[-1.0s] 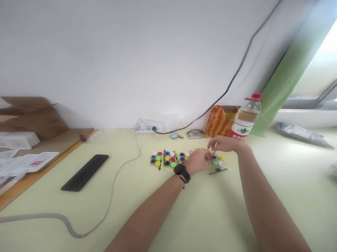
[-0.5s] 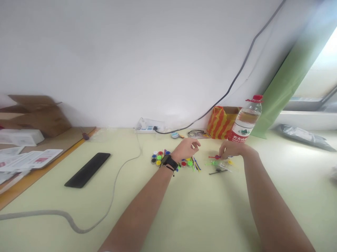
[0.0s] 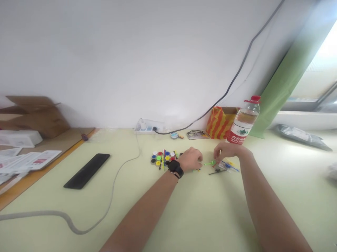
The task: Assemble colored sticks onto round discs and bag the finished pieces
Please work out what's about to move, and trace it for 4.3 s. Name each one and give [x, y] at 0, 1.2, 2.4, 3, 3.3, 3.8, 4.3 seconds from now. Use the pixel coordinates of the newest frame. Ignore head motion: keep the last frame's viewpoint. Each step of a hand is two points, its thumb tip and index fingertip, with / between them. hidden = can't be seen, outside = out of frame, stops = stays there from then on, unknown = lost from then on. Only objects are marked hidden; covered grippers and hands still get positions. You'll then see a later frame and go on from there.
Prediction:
red disc: hidden hidden hidden hidden [209, 149] [201, 151] hidden
red stick: hidden hidden hidden [211, 153] [208, 145] [209, 145] [212, 158]
green disc: [213, 162] [197, 144] hidden [196, 155] hidden hidden hidden
green stick: [209, 164] [199, 144] [203, 154] hidden hidden hidden hidden
left hand: [201, 166]/[201, 164] [203, 148]/[204, 145] [202, 159]/[200, 157] [198, 157]/[199, 155] [206, 152]/[209, 148] [208, 156]/[207, 156] [202, 157]/[203, 159]
right hand: [219, 163]/[216, 160] [199, 143]/[201, 145] [205, 156]/[203, 155] [214, 157]/[215, 157] [210, 150]/[209, 151] [210, 149]/[207, 149] [224, 157]/[223, 158]

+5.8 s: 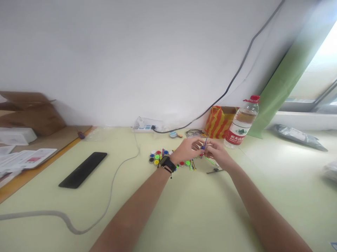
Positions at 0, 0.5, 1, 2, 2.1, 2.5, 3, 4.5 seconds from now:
blue disc: [203, 148] [196, 161] stops
blue stick: [204, 146] [206, 156] stops
white disc: hidden hidden hidden [204, 147] [204, 148] [203, 149] [202, 160] [202, 158]
white stick: [220, 165] [220, 164] [220, 162] [206, 149] [205, 151] [207, 145] [210, 153] hidden
black disc: [215, 169] [215, 169] [215, 169] [215, 169] [215, 169] [215, 169] [215, 169] [211, 160]
black stick: [215, 172] [215, 172] [215, 172] [215, 172] [215, 172] [215, 172] [215, 172] [215, 160]
left hand: [204, 151]/[206, 146] [199, 167]/[199, 165] [197, 162]/[197, 155] [206, 150]/[205, 149] [205, 150]/[207, 148] [205, 153]/[208, 150] [205, 166]/[205, 164] [198, 153]/[199, 150]
right hand: [206, 150]/[204, 148] [211, 153]/[211, 153] [218, 161]/[222, 163] [205, 148]/[202, 146] [204, 148]/[201, 147] [206, 151]/[206, 150] [207, 153]/[206, 148] [212, 161]/[212, 162]

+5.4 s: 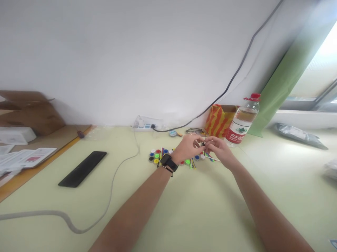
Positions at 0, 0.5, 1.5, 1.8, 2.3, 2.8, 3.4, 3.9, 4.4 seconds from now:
black disc: [204, 144] [201, 156] [199, 161] [199, 163] [199, 163] [199, 163] hidden hidden hidden
black stick: [205, 142] [212, 146] [207, 151] [210, 157] [210, 157] [210, 157] [210, 157] [210, 157] hidden
yellow disc: hidden hidden hidden hidden [219, 149] [207, 147] [205, 161] stops
yellow stick: hidden hidden hidden hidden [221, 149] [217, 142] [216, 149] hidden hidden
left hand: [205, 149]/[207, 144] [206, 165]/[205, 162] [204, 164]/[200, 157] [204, 162]/[201, 154] [205, 154]/[203, 148] [210, 152]/[209, 147] [208, 166]/[207, 166] [202, 167]/[202, 153] [205, 165]/[204, 155]
right hand: [206, 145]/[205, 144] [208, 146]/[206, 148] [210, 157]/[206, 154] [216, 151]/[216, 150] [218, 154]/[219, 152] [209, 149]/[209, 148] [214, 151]/[214, 148] [218, 156]/[214, 154] [208, 156]/[205, 154]

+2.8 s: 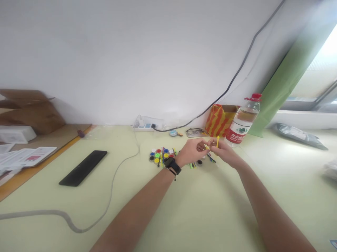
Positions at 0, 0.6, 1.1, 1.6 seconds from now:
yellow disc: [207, 147] [205, 161] stops
yellow stick: [217, 142] [216, 149] hidden hidden
left hand: [210, 152]/[210, 147] [208, 166]/[207, 166] [202, 166]/[202, 153] [205, 165]/[204, 155]
right hand: [210, 149]/[209, 148] [214, 151]/[215, 148] [218, 156]/[214, 154] [208, 156]/[205, 154]

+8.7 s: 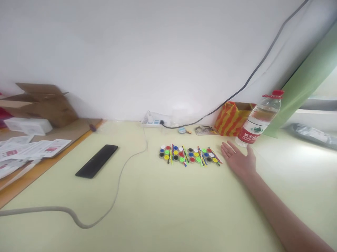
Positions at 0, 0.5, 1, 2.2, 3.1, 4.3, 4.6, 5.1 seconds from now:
yellow disc: [215, 160] [215, 160] [215, 160] [216, 158] [191, 179] [189, 178] [189, 174] [187, 169]
yellow stick: hidden hidden hidden hidden hidden [222, 151] [221, 149] [193, 162]
right hand: [249, 145]/[230, 142] [246, 145]/[228, 142] [245, 144]/[228, 142] [217, 160]/[218, 162] [220, 153]/[217, 153] [218, 152]/[217, 153] [220, 148]/[220, 149] [196, 167]/[195, 164]

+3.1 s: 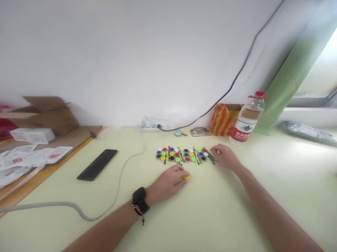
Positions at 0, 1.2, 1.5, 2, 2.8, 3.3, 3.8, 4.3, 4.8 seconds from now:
yellow disc: [186, 178] [185, 177] [184, 173] [182, 169] [184, 172] [184, 175] [184, 170] [183, 170] [178, 164]
yellow stick: hidden [215, 150] [214, 148] [186, 160] [189, 169] [186, 175] [184, 169] [183, 171] [180, 164]
left hand: [188, 181]/[192, 178] [186, 181]/[187, 178] [187, 178]/[186, 174] [186, 175]/[185, 167] [186, 176]/[187, 172] [185, 174]/[184, 175] [183, 170]/[184, 166] [182, 169]/[184, 166] [177, 162]/[179, 160]
right hand: [213, 152]/[211, 152] [212, 151]/[211, 152] [213, 147]/[213, 148] [188, 165]/[188, 163] [188, 173]/[189, 173] [190, 173]/[192, 176] [193, 167]/[189, 158] [192, 168]/[196, 173] [196, 162]/[198, 166]

